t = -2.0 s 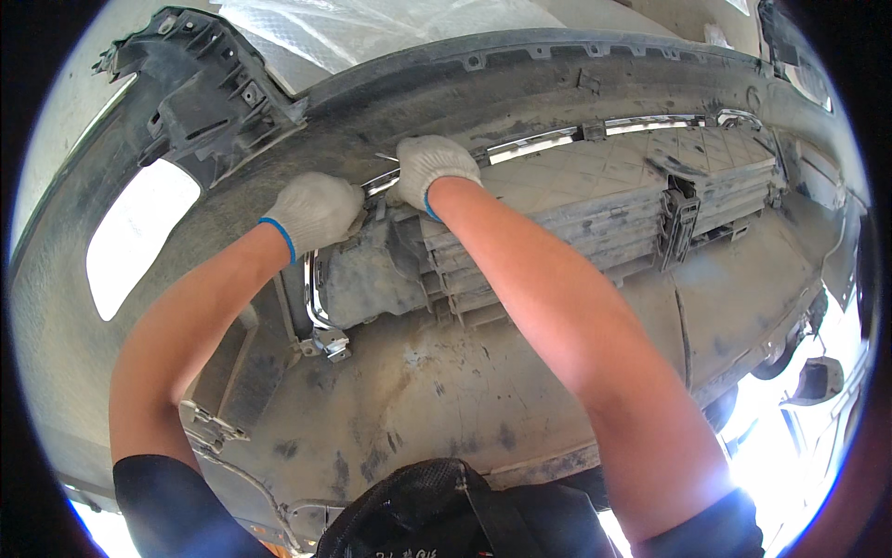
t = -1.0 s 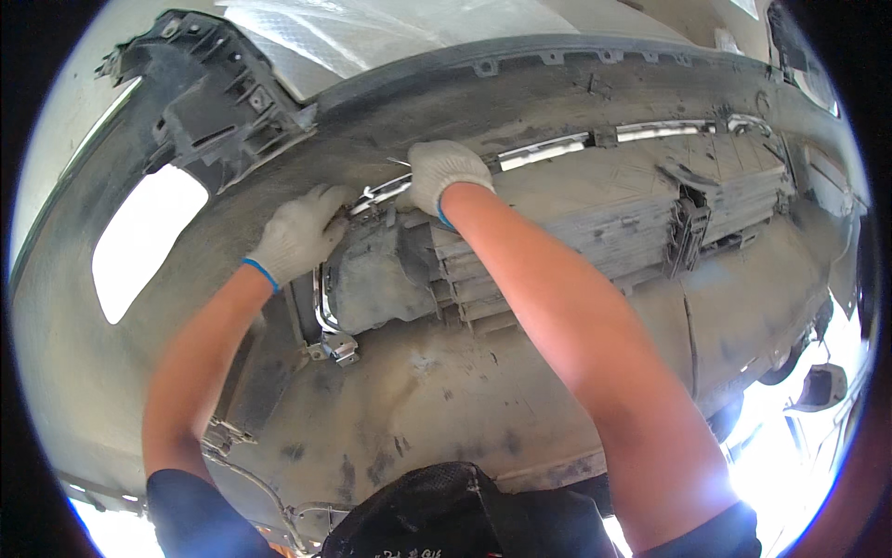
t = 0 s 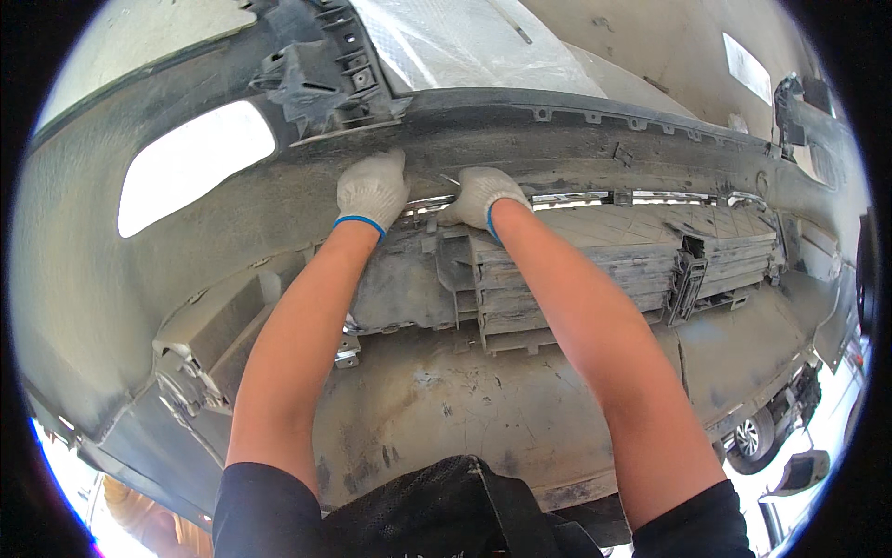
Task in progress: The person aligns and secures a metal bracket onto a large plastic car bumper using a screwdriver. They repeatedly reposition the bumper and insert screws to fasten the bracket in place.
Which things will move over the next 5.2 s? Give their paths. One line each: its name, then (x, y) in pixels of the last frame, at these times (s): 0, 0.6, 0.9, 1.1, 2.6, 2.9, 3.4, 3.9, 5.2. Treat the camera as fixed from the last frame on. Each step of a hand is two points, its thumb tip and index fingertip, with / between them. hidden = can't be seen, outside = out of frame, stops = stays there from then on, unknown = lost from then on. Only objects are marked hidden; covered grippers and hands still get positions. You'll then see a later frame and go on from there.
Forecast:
large dusty plastic car bumper with grille: (634, 272) (646, 260) (629, 263) (626, 263) (712, 352) (713, 307) (699, 158) (661, 122) (659, 258)
small flat-blade screwdriver: (454, 181) (498, 151) (545, 136) (567, 154) (649, 398) (631, 412) hidden hidden (560, 155)
left hand: (401, 176)/(392, 169) (383, 163)/(380, 158) (371, 163)/(369, 158) (379, 163)/(377, 157) (565, 440)/(565, 421) (534, 408)/(517, 394) (498, 430)/(474, 407) (475, 457)/(460, 443) (499, 226)/(485, 222)
right hand: (449, 214)/(466, 199) (491, 173)/(507, 166) (537, 153)/(552, 150) (566, 170)/(582, 166) (652, 396)/(650, 391) (629, 413)/(625, 411) (711, 359)/(709, 363) (713, 354)/(709, 356) (565, 171)/(560, 163)

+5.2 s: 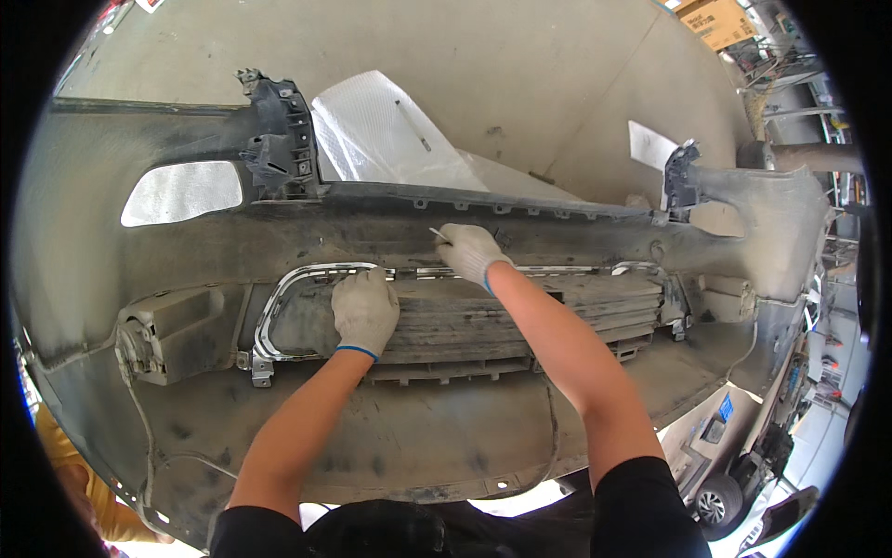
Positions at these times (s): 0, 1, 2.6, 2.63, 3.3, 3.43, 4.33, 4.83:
large dusty plastic car bumper with grille: (523, 314) (510, 330) (528, 325) (527, 324) (513, 329) (509, 328) (519, 338) (519, 333)
small flat-blade screwdriver: (440, 234) (396, 267) (414, 264) (414, 264) (410, 253) (404, 258) (388, 254) (398, 272)
left hand: (387, 285)/(377, 282) (385, 300)/(379, 288) (390, 283)/(375, 275) (390, 284)/(375, 276) (392, 283)/(377, 278) (392, 281)/(378, 275) (393, 277)/(382, 264) (390, 269)/(380, 264)
right hand: (442, 246)/(442, 241) (401, 269)/(407, 262) (424, 277)/(429, 278) (424, 277)/(428, 277) (414, 259)/(415, 257) (411, 265)/(413, 261) (407, 263)/(408, 254) (411, 267)/(405, 261)

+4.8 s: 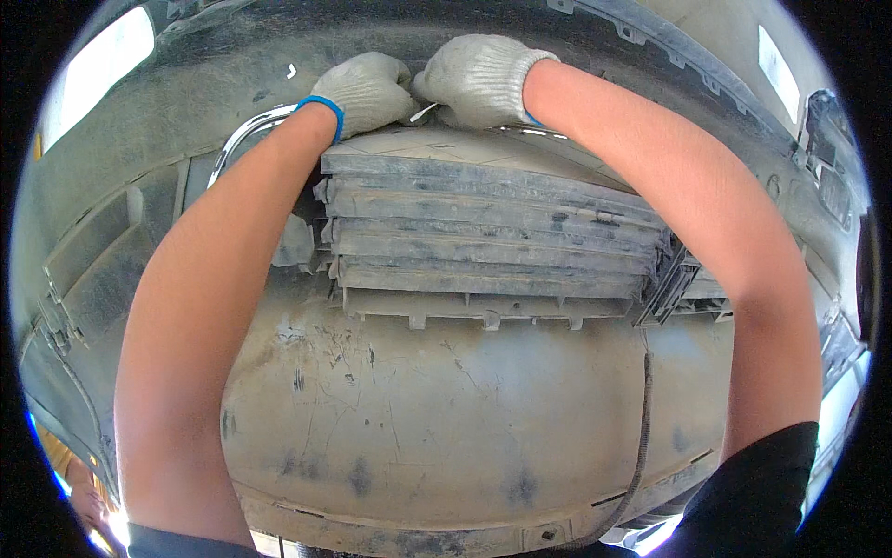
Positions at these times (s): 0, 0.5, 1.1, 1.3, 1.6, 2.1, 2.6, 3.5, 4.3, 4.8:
large dusty plastic car bumper with grille: (613, 244) (612, 249) (617, 253) (619, 252) (622, 252) (625, 250) (637, 252) (595, 319) (585, 230) (583, 173)
small flat-blade screwdriver: (425, 112) (427, 123) (429, 128) (437, 121) (452, 92) hidden hidden hidden hidden hidden
left hand: (411, 106)/(396, 98) (412, 113)/(398, 101) (419, 116)/(397, 107) (417, 119)/(396, 109) (425, 111)/(423, 95) (439, 102)/(430, 100) (448, 74)/(440, 69) (411, 530)/(408, 543) (311, 276)/(319, 283) (343, 284)/(343, 278)
right hand: (448, 103)/(439, 94) (454, 107)/(445, 99) (451, 108)/(448, 97) (462, 110)/(463, 97) (482, 88)/(482, 81) (573, 195)/(599, 173) (610, 157)/(611, 147) (656, 432)/(668, 412) (682, 416)/(695, 387) (246, 241)/(258, 204)

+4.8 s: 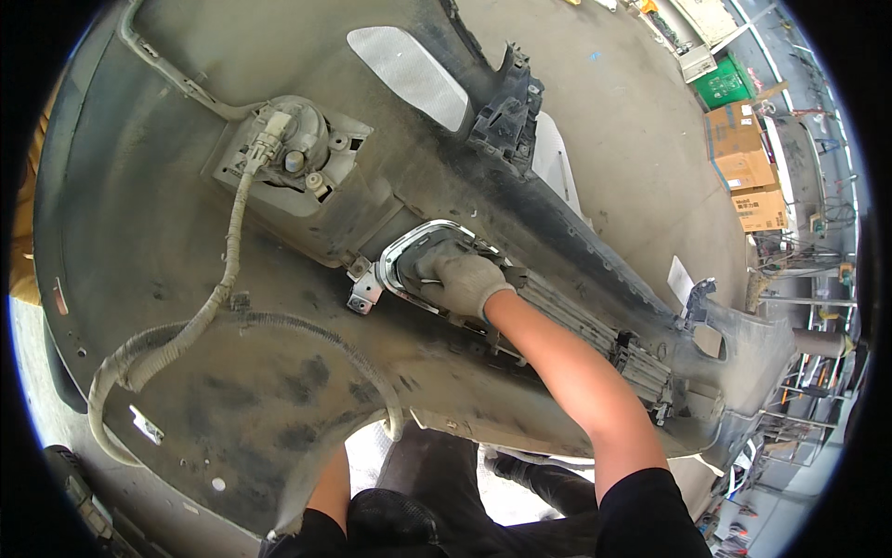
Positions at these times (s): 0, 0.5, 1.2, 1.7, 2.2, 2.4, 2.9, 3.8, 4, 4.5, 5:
large dusty plastic car bumper with grille: (578, 332) (589, 334) (598, 343) (591, 345) (586, 345) (587, 343) (577, 337) (550, 302) (564, 293) (647, 411) (671, 414)
small flat-blade screwdriver: hidden (468, 279) (538, 335) (569, 360) (564, 347) (564, 348) (596, 369) (656, 407) (651, 401) (635, 478) (638, 489)
left hand: (347, 380)/(347, 376) (342, 381)/(343, 376) (335, 351)/(336, 345) (333, 352)/(335, 345) (324, 359)/(324, 354) (324, 362)/(324, 357) (324, 354)/(325, 356) (316, 333)/(315, 349) (315, 329)/(317, 341) (535, 494)/(537, 483) (657, 443)/(662, 430)
right hand: (429, 292)/(436, 279) (464, 286)/(480, 269) (538, 349)/(553, 326) (566, 365)/(581, 352) (561, 359)/(575, 352) (561, 362)/(575, 355) (650, 400)/(654, 399) (654, 410)/(655, 411) (650, 411)/(650, 411) (631, 486)/(628, 482) (574, 510)/(569, 517)

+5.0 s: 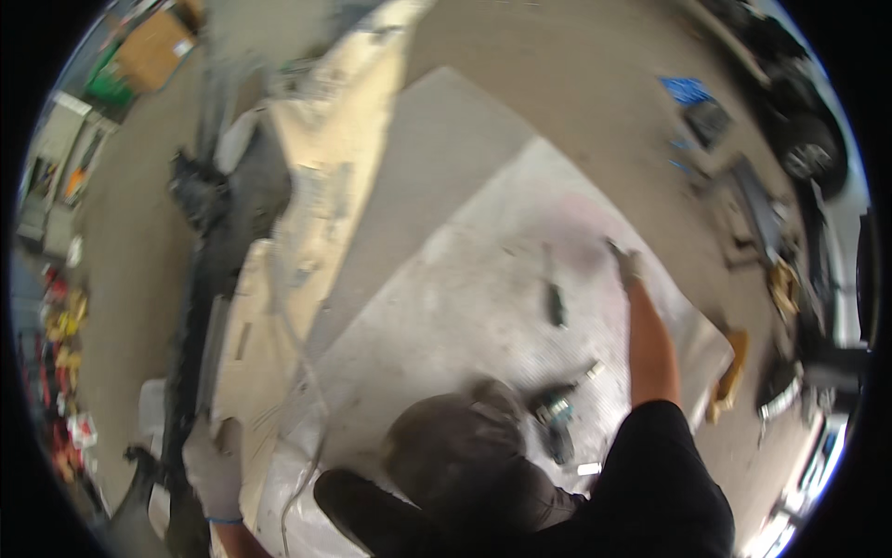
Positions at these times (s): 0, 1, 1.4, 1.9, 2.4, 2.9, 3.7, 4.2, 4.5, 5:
large dusty plastic car bumper with grille: (230, 321) (183, 412) (177, 410) (210, 405) (217, 401) (222, 396) (241, 397) (244, 406) (238, 400) (239, 407)
small flat-blade screwdriver: (466, 284) (593, 171) (511, 186) (400, 212) (309, 241) (310, 248) (310, 207) (307, 209) hidden hidden
left hand: (228, 425)/(212, 416) (250, 425)/(248, 424) (229, 407)/(242, 422) (247, 403)/(257, 421) (257, 397)/(264, 413) (244, 285)/(237, 283) (285, 273)/(279, 274) (325, 243)/(287, 237) (325, 244)/(284, 243) (257, 241)/(254, 243)
right hand: (608, 249)/(622, 253) (579, 170)/(575, 180) outside (294, 235)/(303, 215) (313, 237)/(321, 221) (318, 230)/(325, 229) (308, 212)/(316, 215) (311, 215)/(323, 223) stops

